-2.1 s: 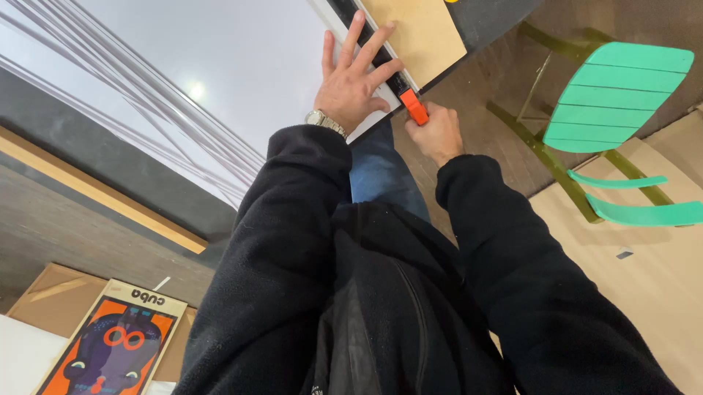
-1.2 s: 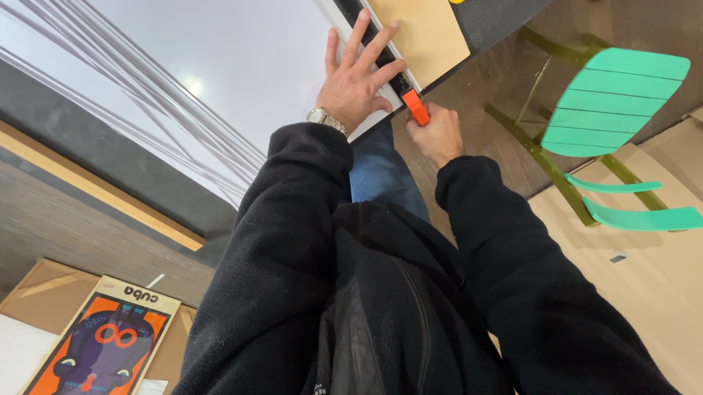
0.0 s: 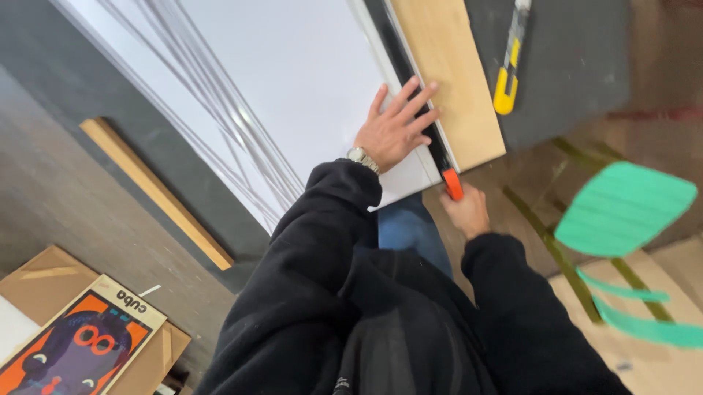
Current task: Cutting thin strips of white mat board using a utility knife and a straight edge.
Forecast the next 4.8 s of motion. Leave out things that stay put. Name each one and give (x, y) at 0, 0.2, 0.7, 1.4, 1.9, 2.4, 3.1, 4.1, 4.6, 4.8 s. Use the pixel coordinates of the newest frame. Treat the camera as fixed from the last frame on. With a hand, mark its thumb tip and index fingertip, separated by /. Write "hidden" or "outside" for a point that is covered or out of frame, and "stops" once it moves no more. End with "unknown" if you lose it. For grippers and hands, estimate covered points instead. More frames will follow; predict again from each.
left hand: (427, 145)/(437, 112) (398, 49)/(392, 7) outside stops
right hand: (443, 193)/(448, 189) (444, 198)/(451, 197) (451, 202)/(459, 204) (451, 205)/(460, 206) (452, 205)/(461, 207) (453, 204)/(461, 205) (453, 204)/(461, 205) (450, 191)/(460, 197) (446, 194)/(459, 193) (456, 192)/(477, 172)

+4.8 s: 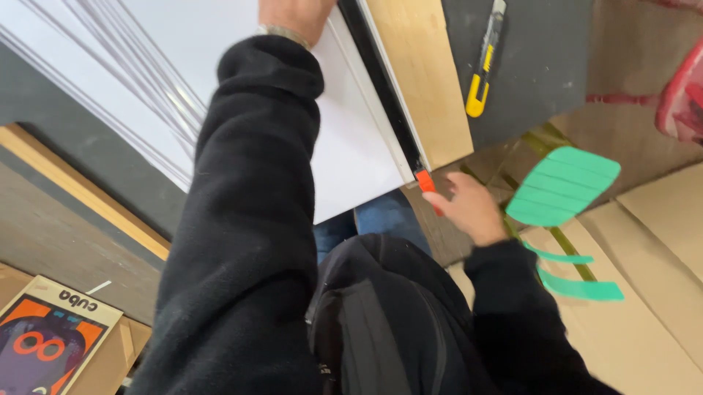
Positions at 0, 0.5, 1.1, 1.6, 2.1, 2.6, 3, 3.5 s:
yellow and black utility knife: (485, 59) (485, 59) (485, 59) (485, 59) (485, 59) (485, 59) (485, 59) (488, 78)
right hand: (430, 195)/(448, 175) (352, 87)/(349, 37) (354, 97)/(354, 55) (357, 100)/(358, 59) (359, 103)/(359, 61) (361, 104)/(363, 63) (380, 89)/(386, 55) (476, 85)/(502, 81)

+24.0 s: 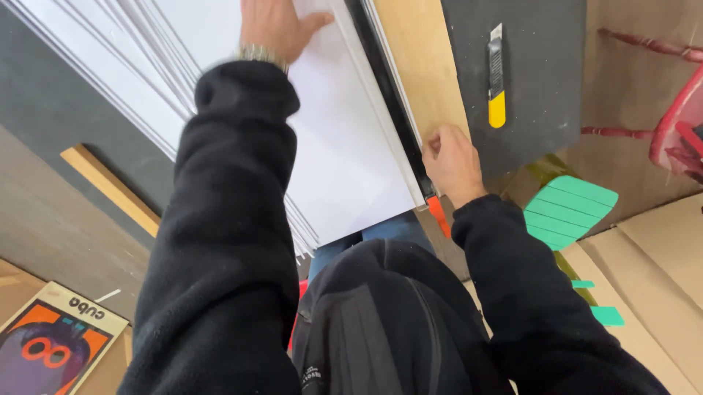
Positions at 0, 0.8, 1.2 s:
thin white mat board strip: hidden (427, 70) (289, 145)
left hand: (325, 21)/outside (340, 237)/(312, 199) (316, 212)/(311, 199)
right hand: (429, 147)/(435, 146) (427, 143)/(426, 133) (330, 242)/(324, 226)

